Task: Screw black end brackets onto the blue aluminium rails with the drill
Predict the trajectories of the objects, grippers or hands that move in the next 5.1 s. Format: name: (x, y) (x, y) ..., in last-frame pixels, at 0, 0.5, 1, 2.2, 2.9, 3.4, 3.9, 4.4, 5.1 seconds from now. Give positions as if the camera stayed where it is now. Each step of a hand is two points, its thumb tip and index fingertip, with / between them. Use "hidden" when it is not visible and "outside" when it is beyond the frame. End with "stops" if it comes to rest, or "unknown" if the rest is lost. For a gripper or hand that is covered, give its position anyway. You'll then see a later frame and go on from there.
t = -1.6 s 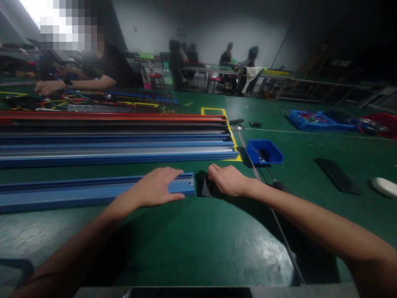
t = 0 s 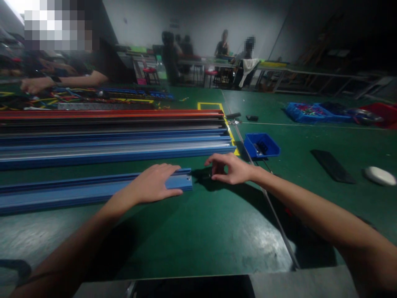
black end bracket: (207, 174) (211, 178) (211, 179) (208, 176) (207, 178) (197, 178) (194, 178) stops
right hand: (214, 179)/(206, 167) (216, 192)/(202, 167) (215, 191)/(204, 173) (207, 173)/(204, 176) (213, 172)/(201, 170) (206, 171)/(198, 172) (199, 175)/(198, 175) (191, 193)/(195, 175) (191, 196)/(195, 178)

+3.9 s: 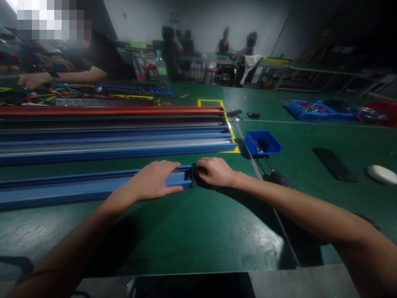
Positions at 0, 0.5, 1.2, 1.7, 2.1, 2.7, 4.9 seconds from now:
black cordless drill: (292, 204) (292, 204) (292, 204) (292, 204) (292, 204) (292, 204) (302, 222)
left hand: (183, 188)/(181, 165) (182, 189)/(180, 165) (182, 191)/(180, 168) (183, 191)/(184, 165) (181, 190)/(190, 164) (213, 188)/(212, 180) (201, 180)/(201, 185)
right hand: (199, 172)/(199, 172) (191, 190)/(195, 172) (191, 194)/(195, 175) (189, 194)/(194, 173) (201, 176)/(199, 163) (317, 192)/(306, 185) (338, 232)/(316, 219)

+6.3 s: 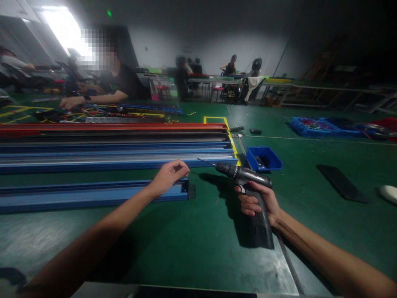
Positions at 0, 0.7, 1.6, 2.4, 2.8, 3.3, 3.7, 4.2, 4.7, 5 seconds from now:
black cordless drill: (249, 182) (248, 185) (245, 186) (244, 185) (246, 187) (257, 179) stops
left hand: (190, 169)/(187, 173) (186, 167)/(182, 164) (187, 167)/(184, 165) (190, 174)/(185, 168) (190, 176)/(186, 167) (186, 166)/(187, 162) (192, 177)/(188, 176) (192, 178)/(191, 178) (192, 189)/(196, 182) (188, 203)/(193, 188)
right hand: (249, 183)/(240, 189) (248, 187)/(239, 194) (248, 192)/(238, 198) (248, 191)/(238, 200) (249, 191)/(238, 200) (259, 183)/(249, 192) (253, 186)/(247, 193) (252, 188)/(247, 197) (255, 190)/(251, 199) (257, 189)/(253, 196)

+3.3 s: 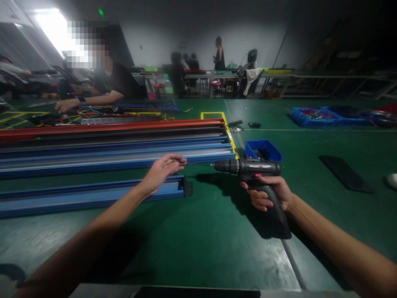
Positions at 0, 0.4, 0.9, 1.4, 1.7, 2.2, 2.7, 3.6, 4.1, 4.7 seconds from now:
black cordless drill: (254, 172) (254, 174) (253, 177) (252, 177) (255, 174) (253, 177) (253, 180) (250, 181) (250, 183) (250, 185)
left hand: (181, 163)/(182, 159) (188, 174)/(185, 173) (188, 174)/(188, 175) (188, 186)/(192, 179) (185, 201)/(189, 185) (185, 197)/(188, 185) stops
right hand: (257, 177)/(247, 187) (251, 180)/(245, 188) (251, 183)/(245, 192) (254, 184)/(250, 194) (256, 183)/(252, 191) (258, 191)/(251, 196) (257, 192)/(250, 198) (256, 195)/(246, 200) (258, 197)/(246, 203) (253, 196)/(248, 207)

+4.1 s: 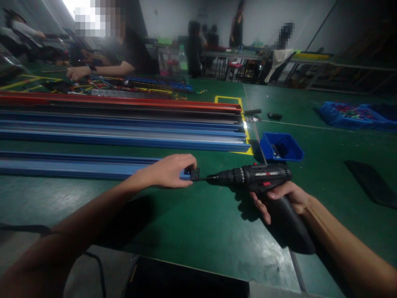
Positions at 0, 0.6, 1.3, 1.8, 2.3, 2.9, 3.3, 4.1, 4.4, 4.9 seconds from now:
right hand: (270, 195)/(254, 198) (264, 193)/(256, 203) (266, 198)/(260, 208) stops

